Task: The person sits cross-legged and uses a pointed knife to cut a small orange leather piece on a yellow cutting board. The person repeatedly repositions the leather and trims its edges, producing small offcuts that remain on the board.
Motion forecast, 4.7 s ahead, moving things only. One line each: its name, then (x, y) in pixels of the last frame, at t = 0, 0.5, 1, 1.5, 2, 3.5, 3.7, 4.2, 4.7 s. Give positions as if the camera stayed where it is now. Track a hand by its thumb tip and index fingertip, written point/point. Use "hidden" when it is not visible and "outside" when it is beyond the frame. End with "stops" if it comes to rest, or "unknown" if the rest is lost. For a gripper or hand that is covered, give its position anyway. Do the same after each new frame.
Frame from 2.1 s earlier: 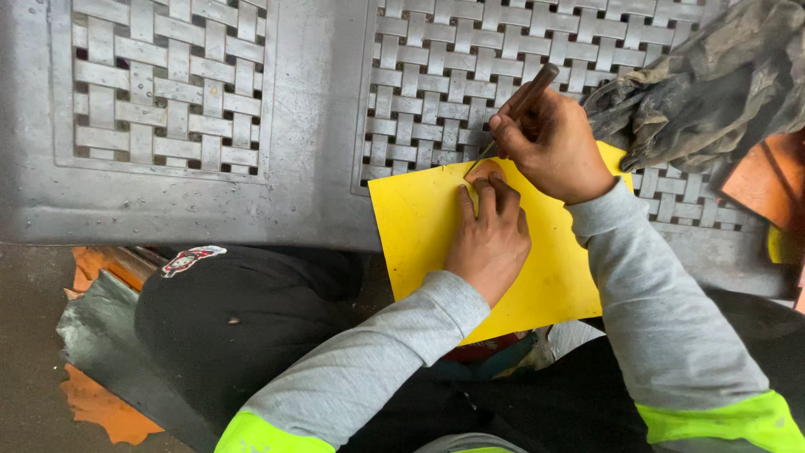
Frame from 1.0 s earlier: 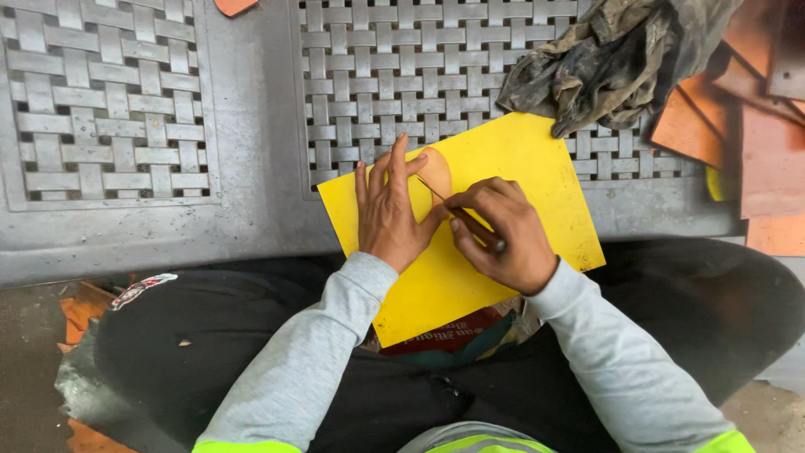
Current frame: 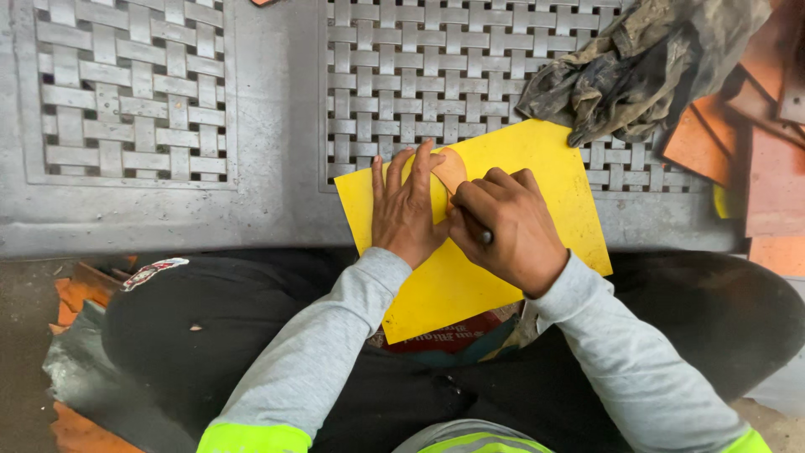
wooden-handled pointed awl knife: (463, 209) (492, 186) (485, 180) (478, 170) (442, 162) (589, 177) (533, 182) (505, 173) (502, 172)
small curved orange leather piece: (453, 175) (453, 179) (452, 176) (450, 173) hidden (438, 140) (471, 188) (469, 181) (470, 180)
left hand: (453, 214)/(428, 139) (454, 213)/(428, 140) (458, 214)/(431, 140) (457, 214)/(432, 140) (455, 209)/(435, 148) (405, 126)/(409, 120) (462, 161)/(469, 152) (428, 167)/(455, 147) (424, 157)/(451, 139)
right hand: (455, 217)/(467, 214) (476, 179)/(476, 183) (467, 185)/(475, 187) (462, 172)/(474, 177) (437, 180)/(429, 163) (563, 200)/(553, 186) (507, 212)/(503, 192) (480, 223)/(482, 191) (478, 222)/(478, 192)

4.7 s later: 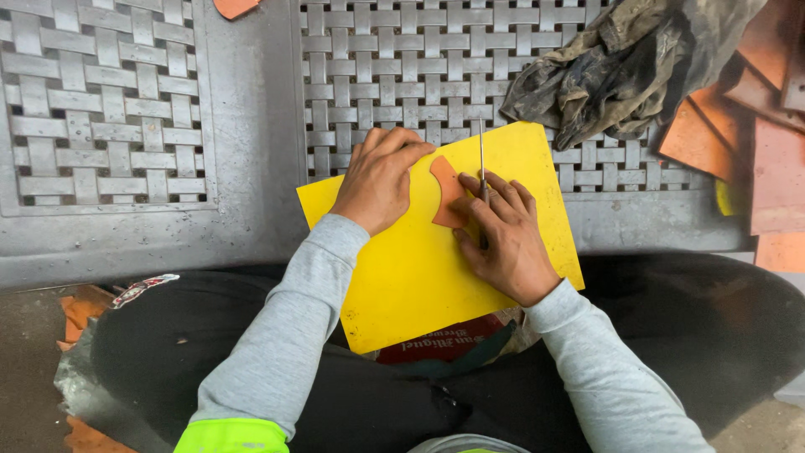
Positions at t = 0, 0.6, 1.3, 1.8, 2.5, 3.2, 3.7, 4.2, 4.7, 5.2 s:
left hand: (403, 171)/(429, 151) (400, 172)/(431, 153) (400, 171)/(431, 154) (399, 172)/(431, 155) (395, 174)/(430, 155) (395, 175)/(430, 154) (394, 177)/(429, 155) (396, 176)/(429, 154) (396, 178)/(429, 153) (415, 186)/(432, 150)

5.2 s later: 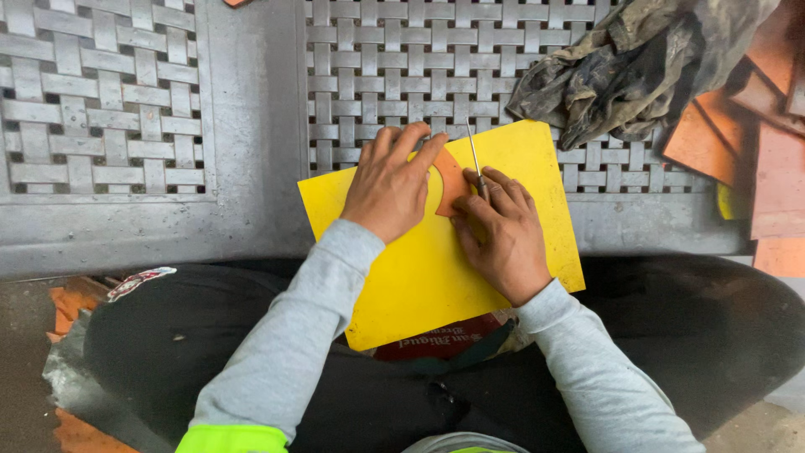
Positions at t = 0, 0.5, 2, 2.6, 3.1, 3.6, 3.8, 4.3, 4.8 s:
wooden-handled pointed awl knife: (481, 182) (505, 184) (499, 160) (510, 185) (503, 252) (493, 269) (487, 261) (510, 259) (491, 109)
small curved orange leather piece: (452, 182) (454, 187) (457, 187) (458, 188) (455, 192) (456, 194) (458, 192) (455, 192) (435, 162)
left hand: (420, 179)/(439, 143) (443, 220)/(442, 177) (446, 215)/(442, 180) (450, 220)/(447, 174) (448, 220)/(445, 183) (448, 211)/(446, 188) (449, 211)/(445, 185) (442, 207)/(445, 183) (453, 209)/(443, 178)
right hand: (459, 222)/(460, 202) (481, 226)/(481, 171) (492, 154)/(489, 156) (499, 176)/(501, 188) (494, 244)/(495, 247) (486, 271)/(482, 263) (474, 260)/(472, 251) (501, 259)/(503, 253) (473, 115)/(478, 108)

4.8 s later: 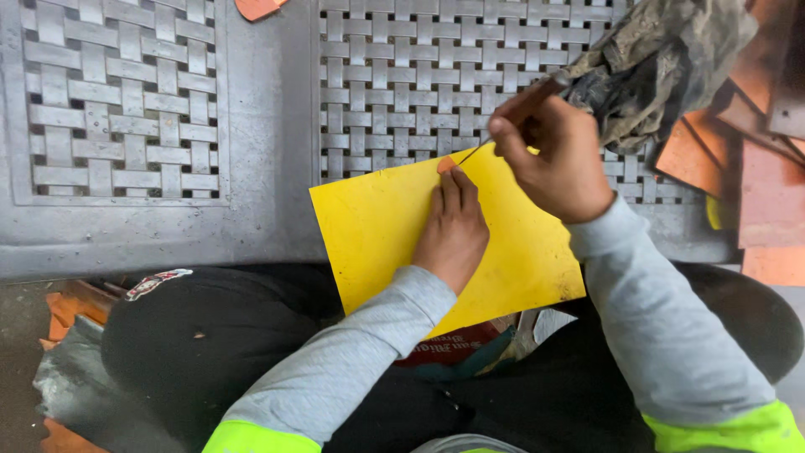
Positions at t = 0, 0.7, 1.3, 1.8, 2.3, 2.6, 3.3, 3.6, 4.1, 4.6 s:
wooden-handled pointed awl knife: (509, 120) (448, 105) (549, 139) (492, 176) (484, 169) (465, 160) (467, 220) (470, 202) (556, 219) (543, 211)
small curved orange leather piece: (449, 170) (446, 165) (466, 191) (466, 192) (463, 191) (461, 201) (458, 177) (462, 179) (462, 189) (401, 150)
yellow cutting board sheet: (449, 242) (449, 242) (449, 242) (449, 242) (449, 242) (449, 242) (449, 242) (449, 242) (449, 242) (421, 236)
left hand: (466, 214)/(456, 185) (470, 214)/(457, 183) (458, 221)/(457, 180) (459, 226)/(453, 156) (460, 224)/(444, 147) (461, 225)/(445, 147) (456, 226)/(444, 152) (461, 225)/(445, 153) (468, 225)/(458, 184) (394, 177)/(389, 151)
right hand: (493, 125)/(497, 119) (438, 116)/(445, 109) (538, 138)/(539, 139) (482, 177)/(485, 179) (472, 175)/(478, 176) (454, 172)/(470, 168) (464, 217)/(454, 207) (448, 218)/(449, 209) (543, 232)/(540, 207) (529, 215)/(524, 207)

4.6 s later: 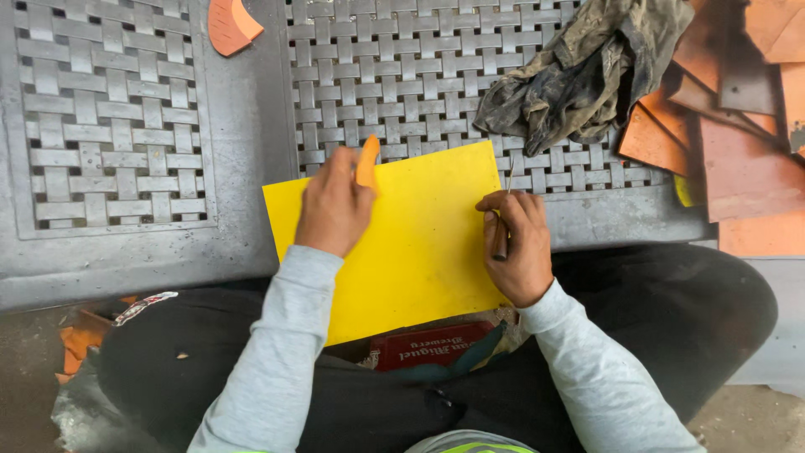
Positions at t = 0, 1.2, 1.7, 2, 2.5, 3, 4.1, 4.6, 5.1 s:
wooden-handled pointed awl knife: (504, 211) (485, 187) (524, 162) (508, 176) (466, 211) (462, 196) (461, 190) (471, 191) (465, 193)
small curved orange leather piece: (367, 164) (457, 188) (459, 191) (459, 192) (436, 200) (429, 185) (429, 183) (444, 184) (440, 181)
left hand: (364, 190)/(356, 166) (438, 200)/(442, 187) (348, 177)/(333, 149) (337, 163)/(340, 134) (374, 174)/(391, 158) (386, 184)/(410, 161) (413, 233)/(418, 152) (422, 209)/(415, 159) (376, 151)/(380, 142)
right hand: (492, 216)/(486, 209) (458, 214)/(457, 176) (497, 194)/(496, 164) (476, 196)/(483, 181) (465, 254)/(441, 206) (441, 232)/(434, 204) (436, 222)/(436, 199) (458, 225)/(451, 202) (452, 228)/(443, 210)

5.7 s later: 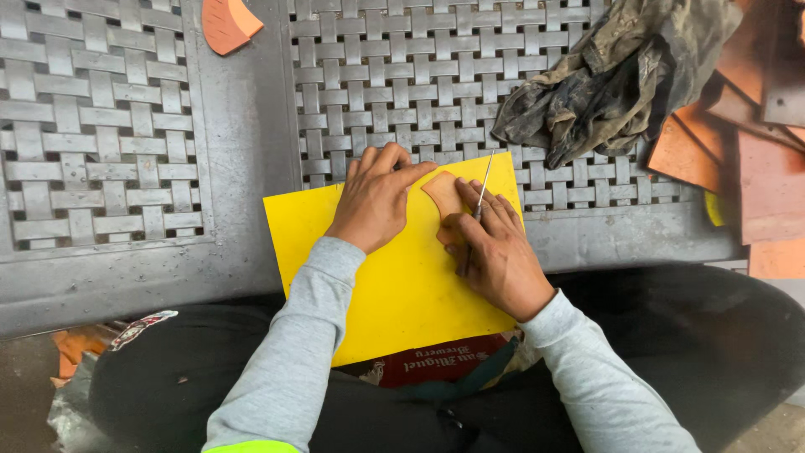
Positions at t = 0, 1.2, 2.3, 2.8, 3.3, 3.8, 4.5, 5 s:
left hand: (397, 193)/(434, 167) (394, 194)/(440, 170) (410, 195)/(438, 170) (391, 194)/(438, 171) (392, 194)/(437, 169) (393, 193)/(436, 170) (407, 203)/(429, 191) (441, 244)/(439, 205)

